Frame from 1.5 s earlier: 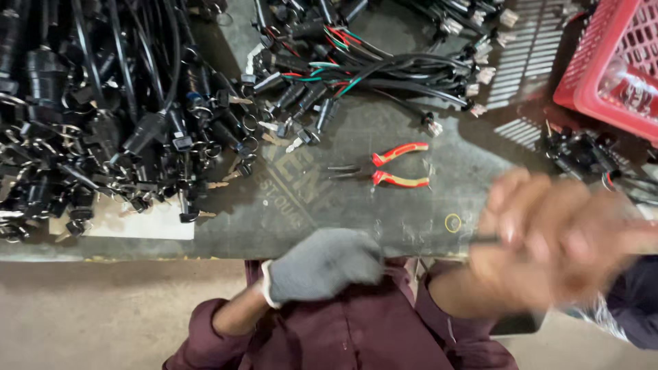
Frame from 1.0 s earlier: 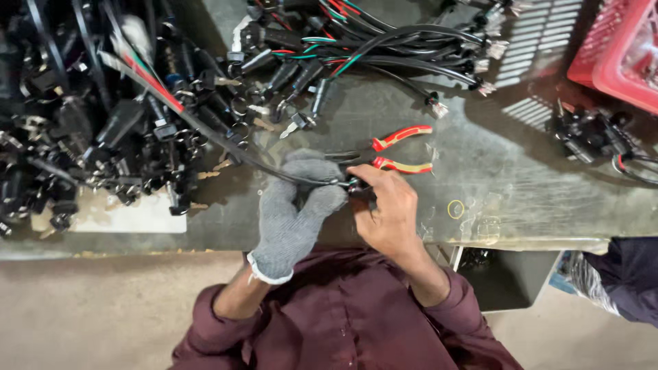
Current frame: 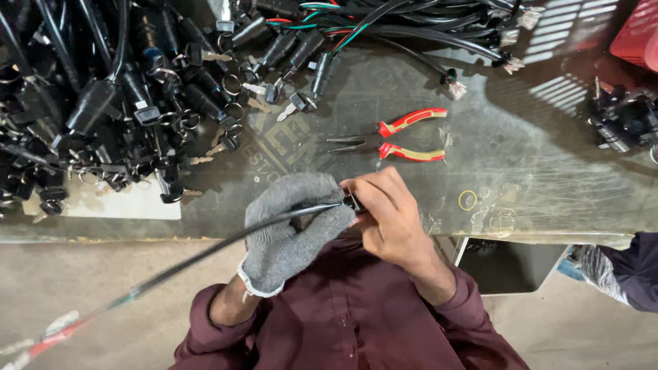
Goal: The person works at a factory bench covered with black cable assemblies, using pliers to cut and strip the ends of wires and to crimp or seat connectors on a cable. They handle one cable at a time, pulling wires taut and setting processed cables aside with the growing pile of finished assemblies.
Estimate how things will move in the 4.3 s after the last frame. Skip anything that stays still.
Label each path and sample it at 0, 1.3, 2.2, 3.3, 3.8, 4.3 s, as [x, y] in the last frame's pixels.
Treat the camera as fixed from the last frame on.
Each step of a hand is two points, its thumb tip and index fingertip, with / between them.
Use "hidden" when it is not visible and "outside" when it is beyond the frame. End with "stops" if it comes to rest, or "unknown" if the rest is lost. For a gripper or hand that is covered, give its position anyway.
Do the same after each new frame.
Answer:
red and yellow pliers: [389, 141] [389, 141] [367, 193] [372, 214] [361, 208] [359, 203]
black key switch cable assembly: [262, 225] [324, 140] [396, 170] [397, 174] [396, 180] [376, 173]
left hand: [349, 215]/[333, 193] [335, 209]/[345, 187] [357, 240]/[339, 177] [336, 226]/[322, 188] [334, 241]/[325, 176] [331, 230]/[313, 164]
right hand: [364, 211]/[350, 183] [344, 207]/[340, 183] [361, 200]/[366, 179] [350, 214]/[371, 196] [339, 212]/[356, 190] [344, 208]/[350, 186]

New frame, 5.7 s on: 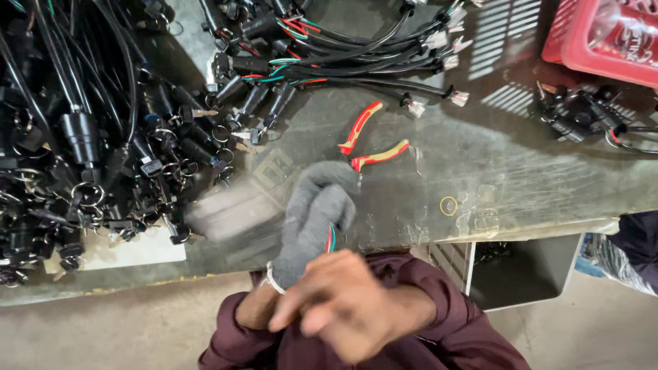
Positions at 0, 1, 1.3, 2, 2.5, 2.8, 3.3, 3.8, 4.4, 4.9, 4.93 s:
red and yellow pliers: [357, 151] [357, 151] [357, 151] [357, 151] [357, 151] [357, 151] [357, 151] [357, 151] [360, 161] [357, 208] [355, 207]
black key switch cable assembly: [327, 252] [417, 285] [314, 143] [268, 224] [286, 164] [286, 163] [307, 184] [311, 185] [316, 149] [360, 172] [358, 170]
left hand: [334, 213]/[348, 198] [387, 306]/[392, 286] [303, 221]/[326, 213] [344, 233]/[321, 202] [331, 215]/[308, 176] [334, 217]/[310, 169] [344, 244]/[348, 213] [351, 240]/[354, 228] [313, 218]/[322, 195] [349, 255]/[324, 193] [347, 256]/[321, 192]
right hand: [321, 329]/[313, 316] [643, 255]/[538, 285] [356, 193]/[330, 163] [348, 221]/[343, 199] [346, 221]/[345, 194] [342, 222]/[343, 197] [351, 229]/[334, 210] [353, 241]/[336, 210] [359, 184]/[364, 139] [359, 214]/[348, 194] [353, 214]/[349, 194]

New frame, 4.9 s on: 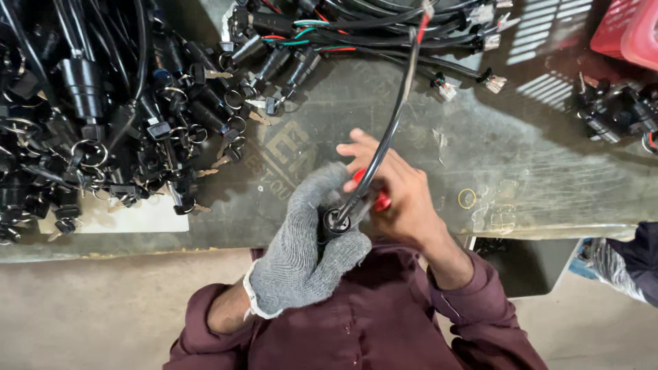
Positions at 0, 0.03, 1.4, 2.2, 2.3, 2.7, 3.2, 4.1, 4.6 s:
red and yellow pliers: [372, 192] [370, 192] [366, 211] [372, 150] [384, 140] stops
black key switch cable assembly: [380, 154] [378, 153] [382, 151] [176, 152] hidden hidden hidden hidden hidden
black key switch cable assembly: hidden hidden hidden hidden hidden [342, 42] [398, 172] [299, 246] [378, 256]
left hand: [361, 242]/[340, 174] [359, 243]/[338, 172] [348, 239]/[328, 179] [224, 198]/[160, 145] [176, 183]/[94, 127] [292, 151]/[237, 84] [346, 226]/[344, 209] [176, 211]/[240, 228] [384, 288]/[385, 286]
right hand: [370, 198]/[362, 176] [364, 198]/[362, 177] [346, 207]/[365, 191] [344, 182]/[374, 126] [360, 118]/[371, 70] [380, 61]/[369, 47] [422, 169]/[376, 167] [324, 256]/[339, 243] [468, 309]/[430, 291]

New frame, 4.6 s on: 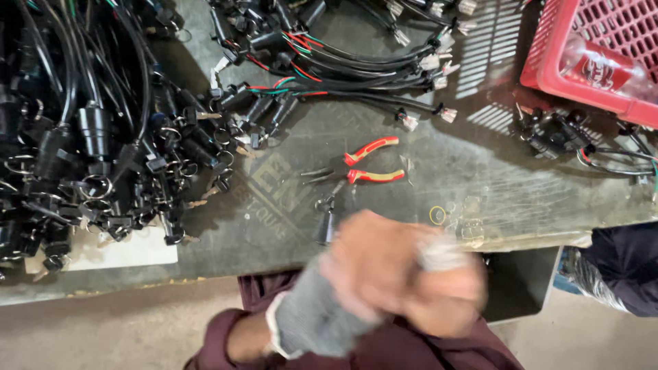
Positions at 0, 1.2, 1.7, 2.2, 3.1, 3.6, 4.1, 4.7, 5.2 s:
red and yellow pliers: [357, 168] [357, 168] [357, 168] [357, 168] [357, 168] [361, 173] [343, 216] [344, 220] [354, 229]
black key switch cable assembly: [355, 272] [250, 242] [256, 231] [282, 195] [305, 157] [303, 145] [352, 176] [340, 175] [361, 174]
left hand: [364, 305]/[366, 304] [319, 238]/[284, 204] [324, 233]/[300, 195] [331, 230]/[326, 209] [333, 217]/[338, 193] [304, 216]/[315, 199] [318, 247]/[313, 208] [329, 240]/[309, 191] [314, 238]/[310, 200]
right hand: [430, 308]/[400, 299] [333, 234]/[322, 211] [331, 230]/[326, 204] [340, 230]/[331, 222] [343, 211]/[343, 201] [350, 187]/[368, 165] [325, 211]/[335, 196] [328, 226]/[334, 202] [341, 231]/[357, 216]

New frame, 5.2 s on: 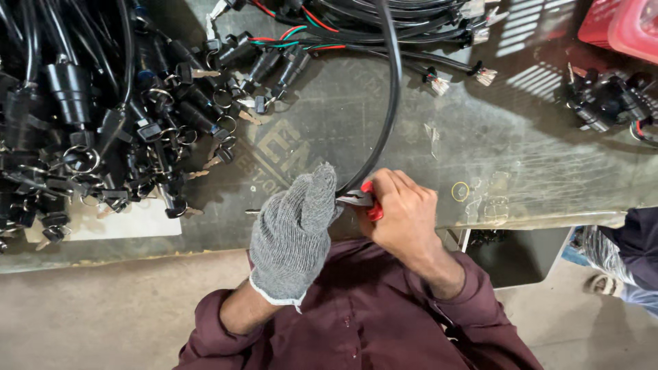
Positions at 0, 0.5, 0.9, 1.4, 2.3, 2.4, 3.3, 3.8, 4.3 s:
red and yellow pliers: [370, 201] [360, 200] [362, 197] [362, 173] [391, 142] stops
black key switch cable assembly: [382, 142] [396, 162] [388, 143] [358, 121] hidden hidden hidden hidden hidden
black key switch cable assembly: hidden hidden hidden hidden [405, 36] [402, 83] [349, 214] [305, 223] [427, 249]
left hand: [327, 211]/[324, 172] [349, 241]/[340, 182] [345, 222]/[329, 164] [322, 197]/[314, 156] [294, 166]/[269, 118] [313, 159]/[279, 106] [362, 198]/[371, 189] [315, 239]/[309, 243] [397, 263]/[401, 246]
right hand: [356, 202]/[373, 188] [345, 203]/[353, 184] [339, 186]/[356, 180] [345, 175]/[364, 154] [400, 39]/[395, 28] [407, 88]/[391, 79] [369, 252]/[349, 229] [340, 222]/[355, 193] outside/[585, 301]

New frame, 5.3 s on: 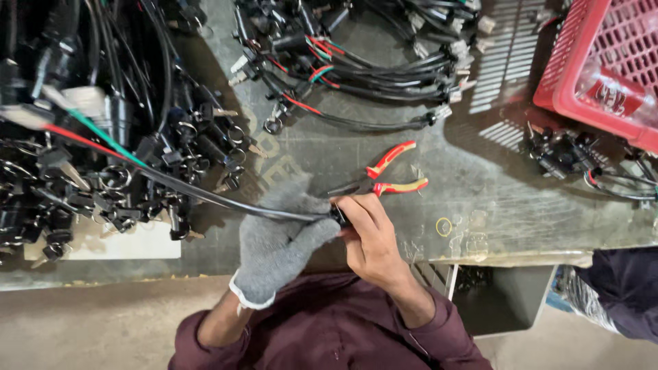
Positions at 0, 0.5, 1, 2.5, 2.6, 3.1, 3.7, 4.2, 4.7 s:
red and yellow pliers: [380, 180] [380, 180] [380, 180] [359, 216] [357, 215] [358, 220] [363, 237] [352, 229] [366, 180]
black key switch cable assembly: [262, 212] [305, 161] [308, 184] [376, 189] [380, 190] [371, 187] [371, 183] [407, 219] [170, 174]
left hand: [332, 227]/[320, 205] [331, 235]/[317, 200] [344, 242]/[353, 205] [330, 243]/[334, 233] [322, 251]/[328, 232] [339, 272]/[328, 206] [325, 245]/[327, 208] [344, 292]/[358, 225] [228, 213]/[181, 179]
right hand: [351, 230]/[340, 202] [348, 220]/[344, 206] [342, 230]/[327, 222] [346, 216]/[349, 201] [349, 213]/[353, 198] [336, 221]/[352, 205] [353, 239]/[367, 226] [321, 240]/[347, 223] [334, 202]/[364, 156]

